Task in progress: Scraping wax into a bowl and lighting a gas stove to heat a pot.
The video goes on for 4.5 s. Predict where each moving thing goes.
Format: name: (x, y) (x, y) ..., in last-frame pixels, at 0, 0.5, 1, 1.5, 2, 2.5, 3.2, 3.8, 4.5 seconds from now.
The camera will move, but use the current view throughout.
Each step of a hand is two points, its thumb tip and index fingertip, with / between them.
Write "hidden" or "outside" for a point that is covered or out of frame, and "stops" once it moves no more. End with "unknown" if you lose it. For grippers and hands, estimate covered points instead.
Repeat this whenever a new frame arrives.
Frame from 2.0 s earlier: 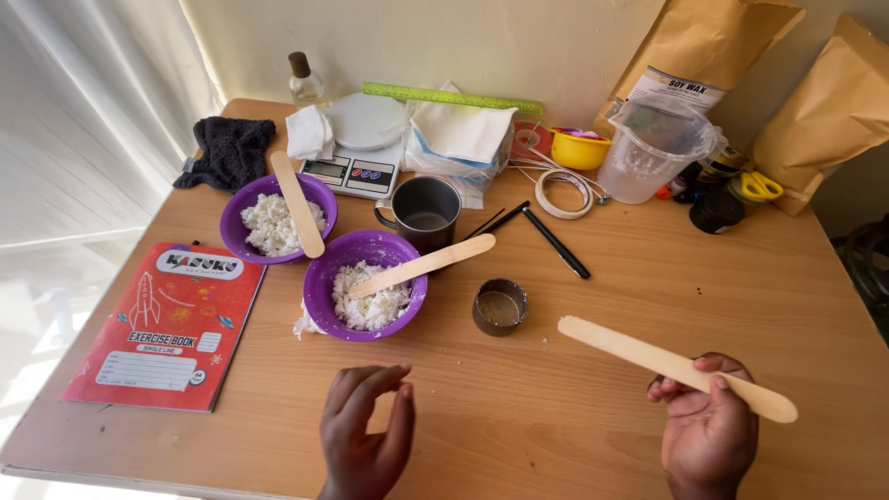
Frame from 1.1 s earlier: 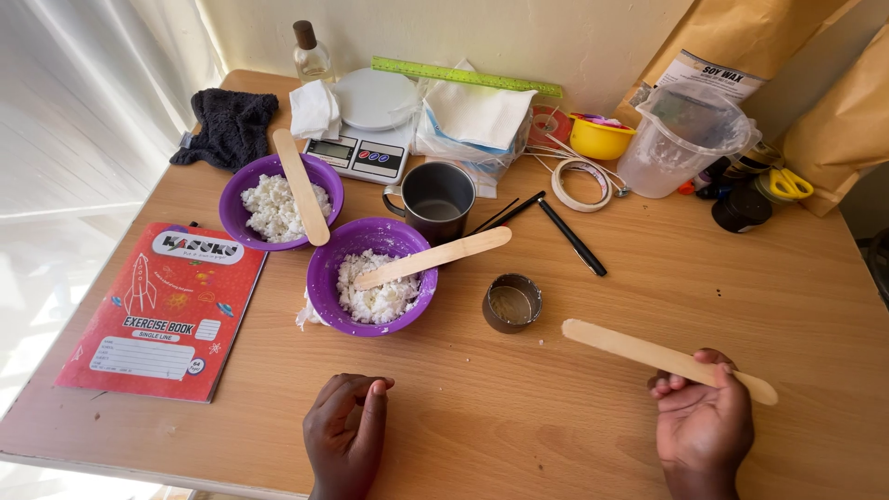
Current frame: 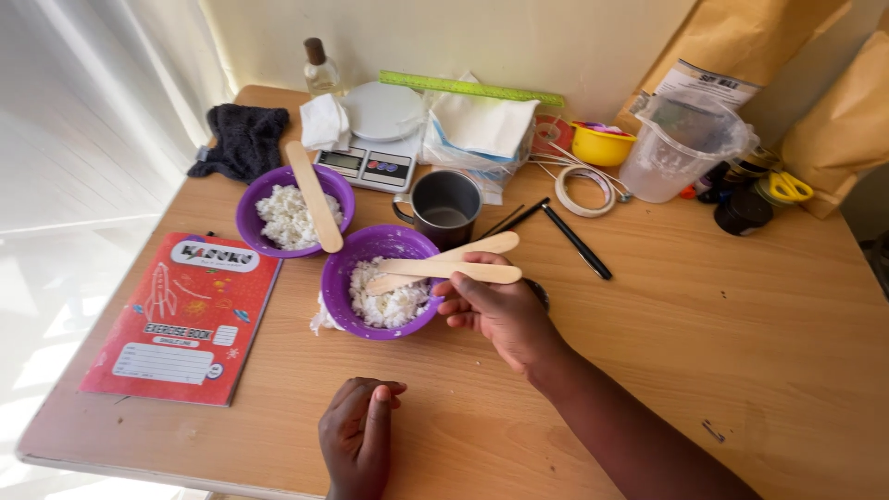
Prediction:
left hand: (380, 388)/(404, 391) (379, 389)/(405, 397) (298, 403)/(341, 405) (297, 397)/(346, 404) (320, 384)/(307, 365) (280, 404)/(312, 384) (256, 423)/(295, 401) (258, 420)/(298, 399) (265, 415)/(303, 395)
right hand: (456, 277)/(463, 260) (585, 330)/(580, 321) (549, 353)/(546, 351) (457, 326)/(456, 317) (436, 313)/(430, 307) (476, 373)/(472, 370) (440, 398)/(440, 397) (390, 305)/(393, 297) (539, 360)/(536, 354)

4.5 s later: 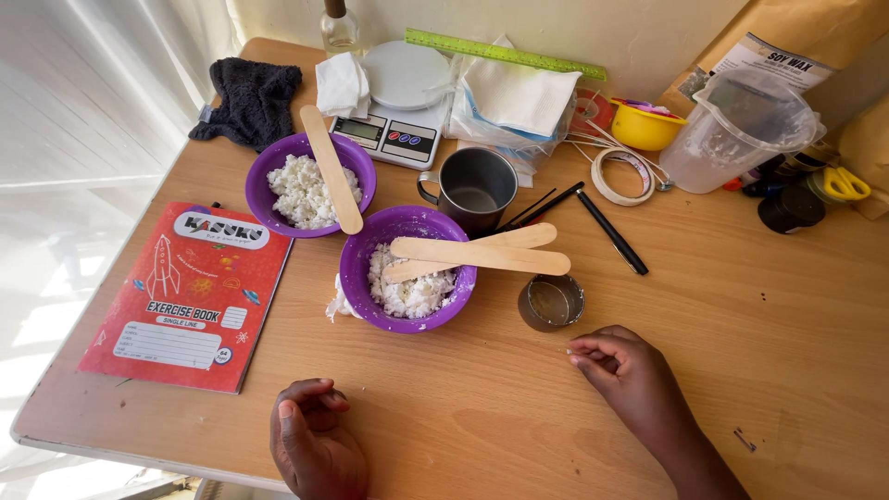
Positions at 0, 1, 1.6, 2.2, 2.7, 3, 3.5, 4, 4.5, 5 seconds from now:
purple bowl of wax flakes: (407, 269) (407, 269) (407, 269) (407, 269) (407, 269) (407, 269) (407, 269) (409, 269) (418, 286) (424, 292)
left hand: (286, 409)/(325, 388) (330, 378)/(334, 363) (419, 341)/(522, 316) (407, 370)/(479, 379) (497, 398)/(553, 365) (609, 486)/(559, 389) (312, 261)/(318, 253) (327, 272)/(335, 256) (322, 268)/(334, 258) (337, 265)/(359, 269)
right hand: (573, 358)/(569, 351) (424, 289)/(420, 276) (455, 446)/(421, 379) (550, 396)/(547, 392) (570, 466)/(510, 378) (598, 429)/(551, 360) (504, 398)/(493, 384) (476, 353)/(498, 282) (475, 350)/(511, 275) (474, 346)/(506, 272)

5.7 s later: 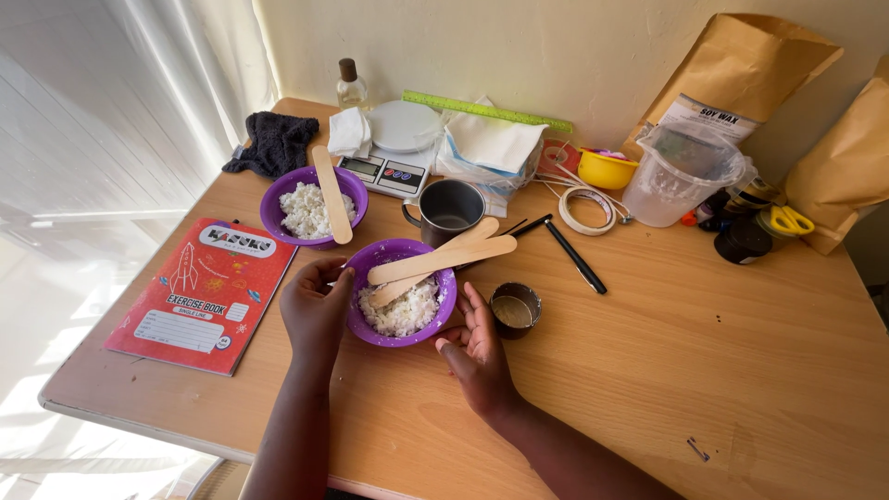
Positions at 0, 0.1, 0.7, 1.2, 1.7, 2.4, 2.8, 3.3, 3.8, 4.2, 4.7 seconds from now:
purple bowl of wax flakes: (397, 293) (389, 289) (384, 275) stops
small metal candle tin: (514, 308) (514, 308) (514, 308) (514, 308) (514, 308) (520, 310) (525, 312) (538, 320) (545, 323) (539, 306) (539, 306)
left hand: (350, 271)/(346, 264) (340, 270)/(336, 265) (329, 266)/(330, 268) (306, 272)/(311, 269) (587, 413)/(555, 334) (540, 294)/(522, 277) (518, 288)/(497, 276) (506, 277)/(486, 271) (564, 352)/(519, 364) (528, 300)/(516, 344) (528, 302)/(503, 342)
right hand: (442, 344)/(468, 284) (440, 343)/(465, 285) (433, 348)/(450, 297) (457, 337)/(449, 350) (537, 306)/(464, 316) (586, 275)/(591, 271) (545, 294)/(540, 266) (602, 278)/(576, 276) (608, 275)/(571, 277) (662, 255)/(643, 255) (750, 187)/(762, 181)

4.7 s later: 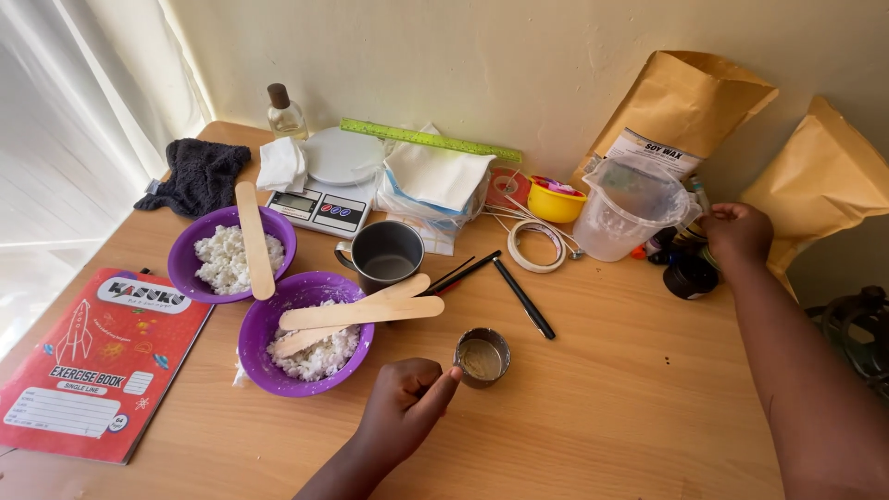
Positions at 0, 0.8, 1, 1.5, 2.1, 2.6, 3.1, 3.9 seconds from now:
blue-topped lighter: (702, 203) (652, 308) (591, 340) (568, 337) (568, 332) (572, 335) (562, 330) (564, 335)
left hand: (460, 370)/(434, 414) (590, 406)/(575, 419) (620, 383)/(588, 352) (573, 365)/(564, 339) (572, 357)/(563, 333) (576, 352)/(569, 339) (574, 352)/(559, 336) (576, 361)/(560, 350)
right hand: (697, 217)/(708, 211) (660, 339)/(664, 339) (592, 363)/(588, 361) (572, 363)/(577, 346) (567, 356)/(573, 339) (575, 363)/(575, 348) (549, 352)/(559, 338) (547, 346)/(553, 339)

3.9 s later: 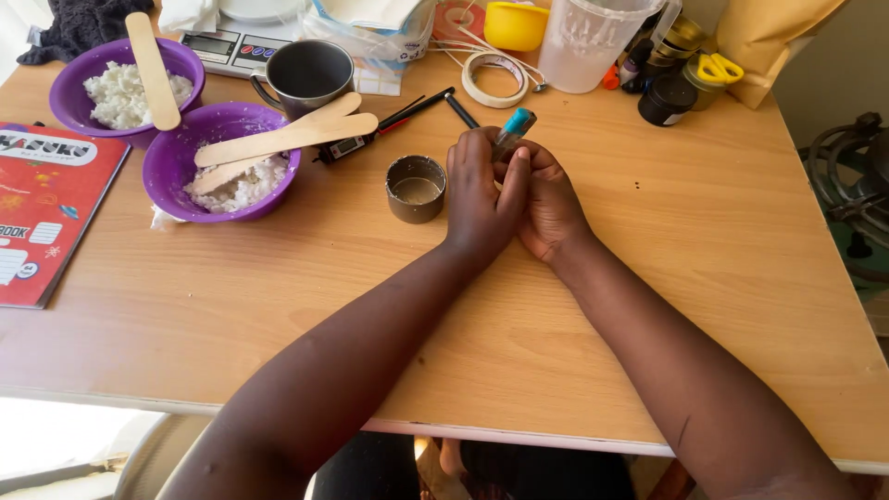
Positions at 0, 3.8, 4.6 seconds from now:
blue-topped lighter: (511, 133) (832, 219) outside
left hand: (522, 153)/(505, 146) (854, 221)/(840, 258) outside
right hand: (497, 158)/(503, 149) (834, 441)/(818, 442) (867, 370)/(877, 338)

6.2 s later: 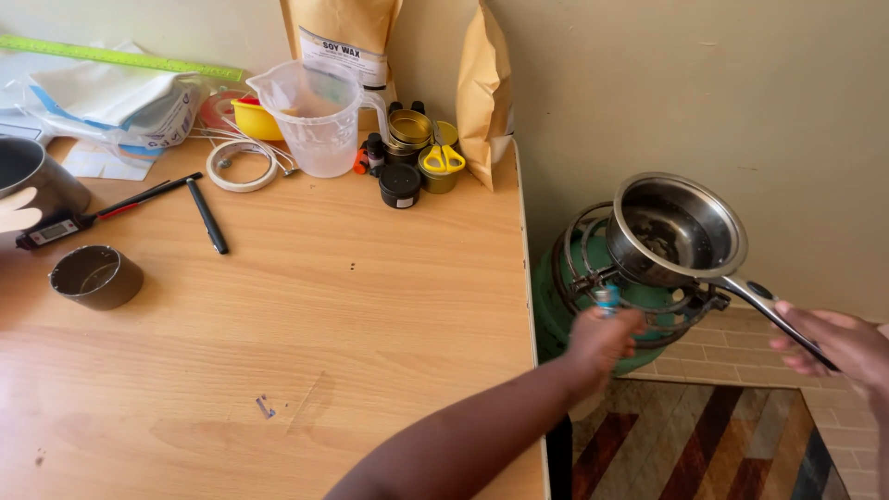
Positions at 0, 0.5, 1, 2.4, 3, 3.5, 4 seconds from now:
blue-topped lighter: (607, 301) (670, 302) (678, 293) (356, 406) (313, 393) (284, 382) (273, 467)
steel saucepan: (675, 232) (663, 240) (686, 217) (393, 291) (391, 290) (389, 286) (389, 277)
left hand: (644, 321)/(638, 326) (723, 309)/(691, 320) (721, 312)/(725, 315) (394, 429)/(413, 432) (354, 399)/(355, 419) (328, 403)/(347, 401) (271, 439)/(301, 451)
right hand: (780, 308)/(776, 330) (722, 333)/(710, 349) (714, 335)/(703, 350) (399, 455)/(390, 475) (469, 493)/(440, 494) outside outside/(495, 497)

